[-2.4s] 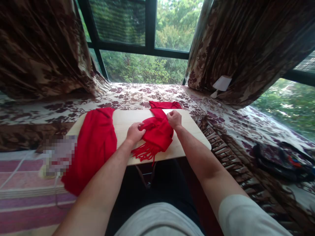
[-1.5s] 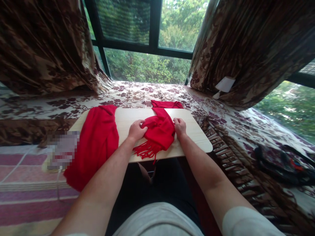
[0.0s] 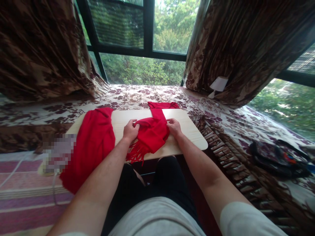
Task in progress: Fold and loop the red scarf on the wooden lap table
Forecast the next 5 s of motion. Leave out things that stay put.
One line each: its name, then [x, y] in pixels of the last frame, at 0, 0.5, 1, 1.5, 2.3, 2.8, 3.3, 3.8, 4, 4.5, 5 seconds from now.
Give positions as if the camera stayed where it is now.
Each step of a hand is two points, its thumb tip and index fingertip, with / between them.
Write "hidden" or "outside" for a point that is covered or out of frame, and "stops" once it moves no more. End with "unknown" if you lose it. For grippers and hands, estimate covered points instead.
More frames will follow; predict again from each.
left hand: [139, 124]/[137, 121] [141, 126]/[138, 121] [140, 127]/[139, 121] [140, 127]/[139, 121] [141, 126]/[139, 122] [140, 126]/[139, 122] [141, 126]/[138, 121] [139, 124]/[135, 121] [141, 124]/[138, 129] [146, 128]/[139, 131] [146, 132]/[145, 133]
right hand: [167, 124]/[166, 121] [158, 133]/[150, 128] [156, 127]/[155, 128] [169, 110]/[169, 113] [164, 120]/[167, 120] [161, 138]/[156, 133] [158, 137]/[157, 134] [154, 129]/[157, 130] [156, 122]/[158, 130] [154, 130]/[156, 132] [151, 131]/[153, 131]

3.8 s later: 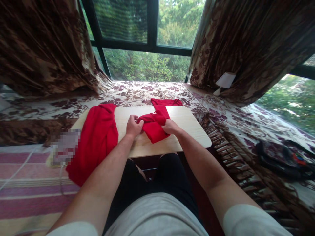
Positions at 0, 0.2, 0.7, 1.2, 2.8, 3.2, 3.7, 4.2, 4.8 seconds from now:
red fringed scarf: [155, 126] [156, 125] [155, 125] [152, 125] [155, 123] [155, 118] [154, 120] [157, 120] [152, 127]
left hand: [142, 120]/[138, 117] [143, 120]/[140, 125] [149, 125]/[142, 127] [149, 128]/[147, 129] [135, 121]/[137, 116] [135, 120]/[137, 120] stops
right hand: [157, 125]/[160, 127] [159, 119]/[161, 127] [157, 126]/[159, 129] [154, 128]/[155, 128] [174, 112]/[175, 110] [159, 129]/[156, 126] [165, 119]/[161, 116] [191, 102]/[188, 104] [157, 126]/[151, 113]

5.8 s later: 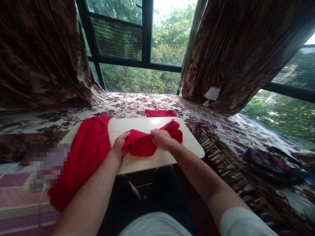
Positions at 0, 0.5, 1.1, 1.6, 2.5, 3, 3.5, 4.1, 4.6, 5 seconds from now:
red fringed scarf: [147, 141] [155, 139] [151, 141] [150, 139] [152, 137] [154, 130] [157, 145] [150, 138] [156, 139] [156, 141]
left hand: [131, 134]/[132, 132] [129, 133]/[130, 133] [127, 132]/[129, 133] [130, 135]/[133, 132] [136, 143]/[140, 138] [133, 136]/[137, 133] [130, 129]/[135, 127] [134, 137]/[130, 128] [128, 135]/[130, 131] [128, 137]/[130, 137]
right hand: [153, 138]/[152, 136] [181, 111]/[182, 112] [156, 129]/[157, 126] [154, 123]/[153, 122] [164, 120]/[163, 121] [170, 116]/[168, 117] [161, 127]/[166, 131] unknown

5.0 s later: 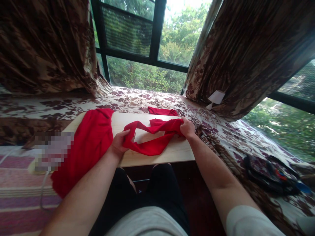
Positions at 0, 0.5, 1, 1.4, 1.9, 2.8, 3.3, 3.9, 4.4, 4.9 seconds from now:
red fringed scarf: [157, 138] [160, 138] [154, 133] [150, 136] [154, 132] [158, 131] [157, 130] [151, 127] [154, 129] [154, 128]
left hand: [131, 132]/[134, 132] [128, 126]/[130, 127] [113, 111]/[116, 114] [145, 128]/[149, 123] [147, 136]/[151, 133] [146, 127]/[148, 125] [145, 128]/[146, 126] [135, 121]/[137, 119] [130, 123]/[133, 117] [126, 122]/[130, 116]
right hand: [183, 124]/[181, 122] [191, 112]/[191, 114] [188, 116]/[186, 117] [158, 132]/[157, 119] [161, 121]/[156, 116] [166, 127]/[164, 119] [170, 131]/[167, 129] [173, 126]/[173, 122] [175, 126]/[172, 123] [176, 126]/[173, 124]

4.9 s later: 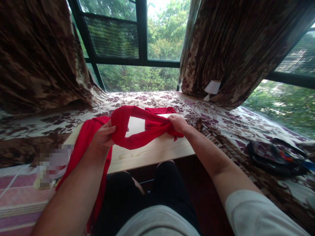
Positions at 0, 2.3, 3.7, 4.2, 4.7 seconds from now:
red fringed scarf: [149, 129] [141, 129] [148, 130] [148, 125] [145, 124]
left hand: [117, 127]/[121, 121] [112, 121]/[115, 115] [129, 145]/[140, 140] [124, 133]/[126, 136] [120, 122]/[123, 125]
right hand: [172, 123]/[169, 122] [168, 122]/[166, 119] [170, 109]/[167, 101] [171, 107]/[170, 108] [168, 117]/[167, 114]

